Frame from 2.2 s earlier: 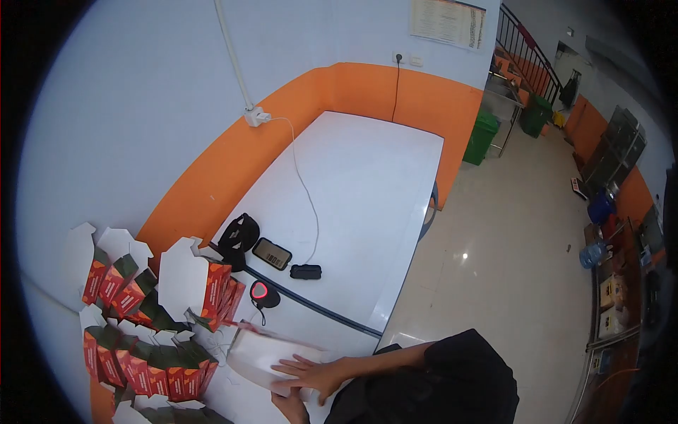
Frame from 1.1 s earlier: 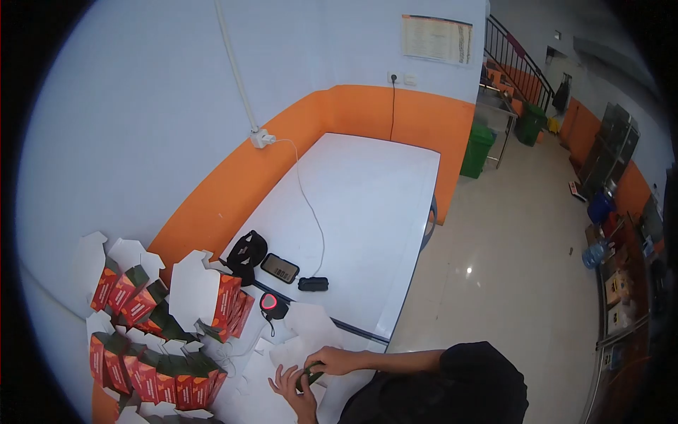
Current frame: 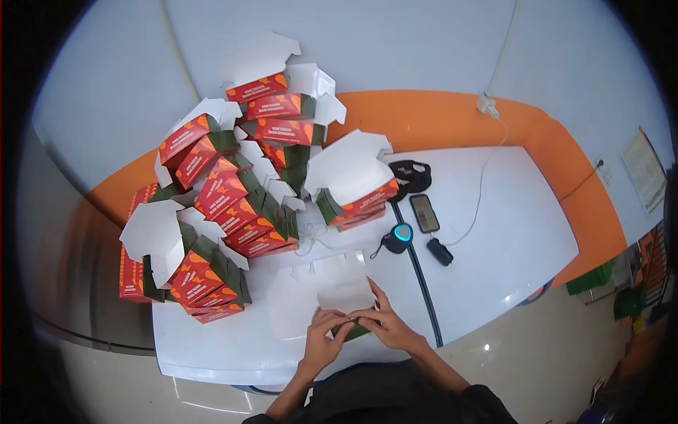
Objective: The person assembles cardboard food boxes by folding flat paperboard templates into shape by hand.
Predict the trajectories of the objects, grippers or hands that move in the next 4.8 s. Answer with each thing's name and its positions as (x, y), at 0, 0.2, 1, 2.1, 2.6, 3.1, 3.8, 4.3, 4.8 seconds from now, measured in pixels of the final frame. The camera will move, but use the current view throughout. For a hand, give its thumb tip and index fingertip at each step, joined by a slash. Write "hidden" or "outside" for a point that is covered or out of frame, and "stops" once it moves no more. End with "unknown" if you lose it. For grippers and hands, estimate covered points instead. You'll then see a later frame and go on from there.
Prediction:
red and green cardboard food box: (345, 297) (339, 273) (349, 171) stops
red and green cardboard food box: (297, 297) (297, 297) (297, 297) (340, 301) (344, 307) (317, 316) (288, 322) (307, 295) (320, 298)
left hand: (352, 325)/(350, 318) (364, 314)/(361, 307) (355, 341)/(352, 322) (353, 317)/(353, 311) (358, 323)/(358, 321) (355, 343)/(355, 339) (305, 326)/(301, 319) (319, 334)/(319, 327) (332, 331)/(336, 320)
right hand: (356, 331)/(350, 312) (350, 337)/(354, 285) (386, 266)/(383, 239) (386, 296)/(389, 291) (378, 317)/(377, 309) (362, 327)/(357, 322) (327, 333)/(326, 326) (329, 337)/(328, 330) (335, 336)/(336, 329)

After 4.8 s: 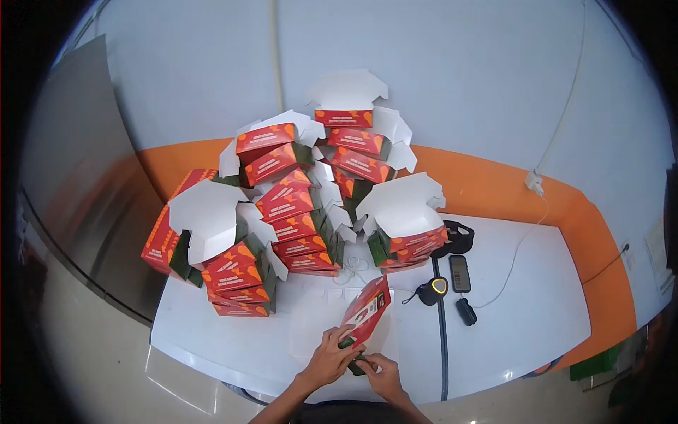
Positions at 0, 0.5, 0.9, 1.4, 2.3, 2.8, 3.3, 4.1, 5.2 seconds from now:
red and green cardboard food box: (362, 320) (364, 323) (375, 321) (376, 336) (401, 341) (385, 331) (385, 329) (389, 329) (363, 331)
left hand: (358, 356)/(365, 347) (352, 355)/(359, 347) (363, 356)/(373, 351) (383, 389)/(379, 339) (397, 377)/(375, 328) (363, 353)/(363, 346) (342, 353)/(342, 333) (367, 357)/(369, 354) (355, 367)/(353, 365)
right hand: (358, 363)/(360, 356) (363, 364)/(363, 358) (362, 366)/(361, 361) (386, 357)/(380, 344) (410, 342)/(401, 340) (359, 368)/(367, 337) (382, 364)/(379, 359) (376, 359)/(373, 350) (364, 367)/(362, 355)

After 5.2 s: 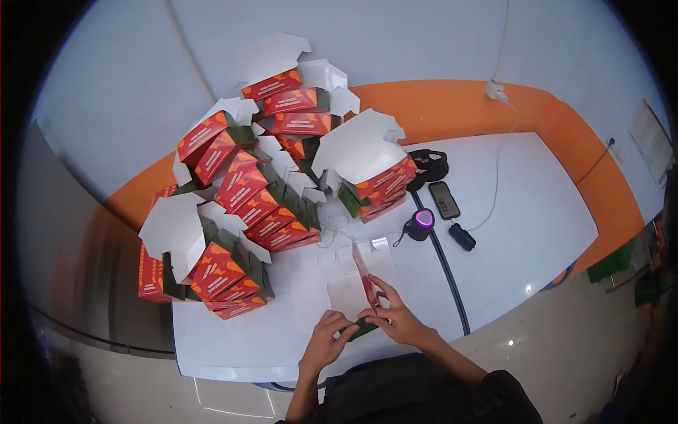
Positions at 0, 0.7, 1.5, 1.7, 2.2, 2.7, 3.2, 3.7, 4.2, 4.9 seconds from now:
red and green cardboard food box: (358, 288) (380, 139) (362, 153) stops
red and green cardboard food box: (312, 291) (312, 291) (359, 291) (358, 294) (349, 292) (345, 294) (342, 304) (330, 307) (317, 294) (357, 279)
left hand: (357, 328)/(355, 327) (342, 342)/(312, 313) (366, 315)/(366, 314) (358, 309)/(357, 310) (373, 309)/(373, 308) (366, 315)/(365, 314) (376, 329)/(377, 324) (362, 362)/(361, 356) (333, 323)/(325, 312) (362, 342)/(357, 321)
right hand: (367, 325)/(360, 314) (408, 183)/(413, 120) (401, 324)/(400, 308) (399, 325)/(396, 310) (382, 313)/(377, 300) (385, 317)/(379, 304) (378, 330)/(366, 312) (381, 323)/(378, 317) (353, 324)/(351, 318) (358, 323)/(353, 312)

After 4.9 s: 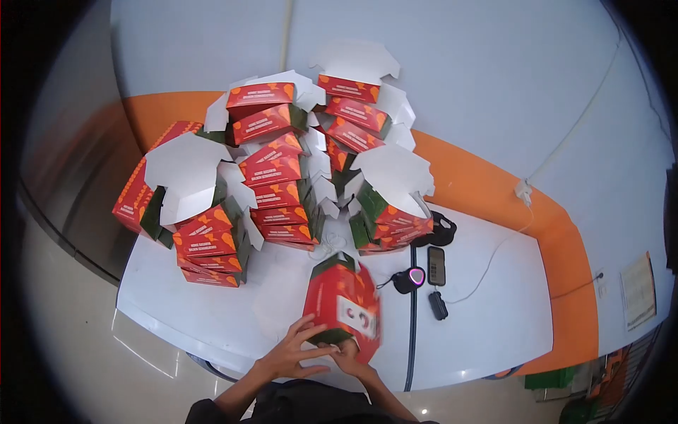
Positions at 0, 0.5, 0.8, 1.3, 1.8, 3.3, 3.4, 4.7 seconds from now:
red and green cardboard food box: (343, 307) (328, 303) (313, 312) (323, 308) (314, 313) (458, 270) (474, 211) (401, 178)
red and green cardboard food box: (281, 297) (281, 297) (281, 297) (281, 297) (281, 297) (281, 297) (281, 297) (305, 322)
left hand: (327, 367)/(335, 349) (306, 341)/(305, 325) (282, 343)/(286, 332) (295, 328)/(291, 322) (299, 342)/(297, 337) (315, 367)/(324, 338) (315, 374)/(330, 352) (321, 344)/(321, 343)
right hand: (322, 345)/(322, 333) (303, 351)/(296, 325) (324, 349)/(317, 344) (320, 337)/(319, 331) (312, 345)/(307, 328) (441, 321)/(485, 292) (473, 268)/(500, 235) (340, 359)/(352, 357)

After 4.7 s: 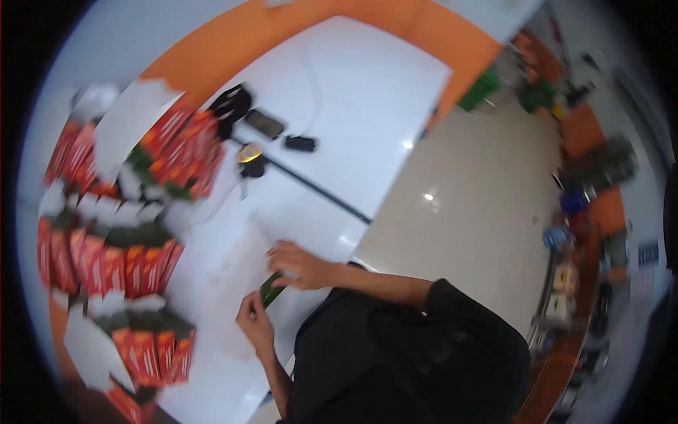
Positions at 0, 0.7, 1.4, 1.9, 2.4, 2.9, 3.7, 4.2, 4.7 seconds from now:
red and green cardboard food box: (246, 288) (266, 272) (263, 266) (270, 242) (263, 270) (240, 268) (265, 277) (269, 281) (269, 288)
left hand: (256, 295)/(258, 293) (276, 313)/(261, 298) (266, 287)/(257, 279) (310, 309)/(272, 288) (271, 296)/(254, 287) (246, 314)/(234, 305) (270, 287)/(254, 273) (280, 298)/(267, 282) (276, 305)/(269, 296)
right hand: (276, 287)/(279, 274) (293, 279)/(290, 274) (287, 288)/(282, 284) (282, 289)/(275, 281) (287, 311)/(245, 287) (287, 284)/(275, 283) (291, 272)/(285, 271) (289, 286)/(282, 284) (278, 301)/(270, 292)

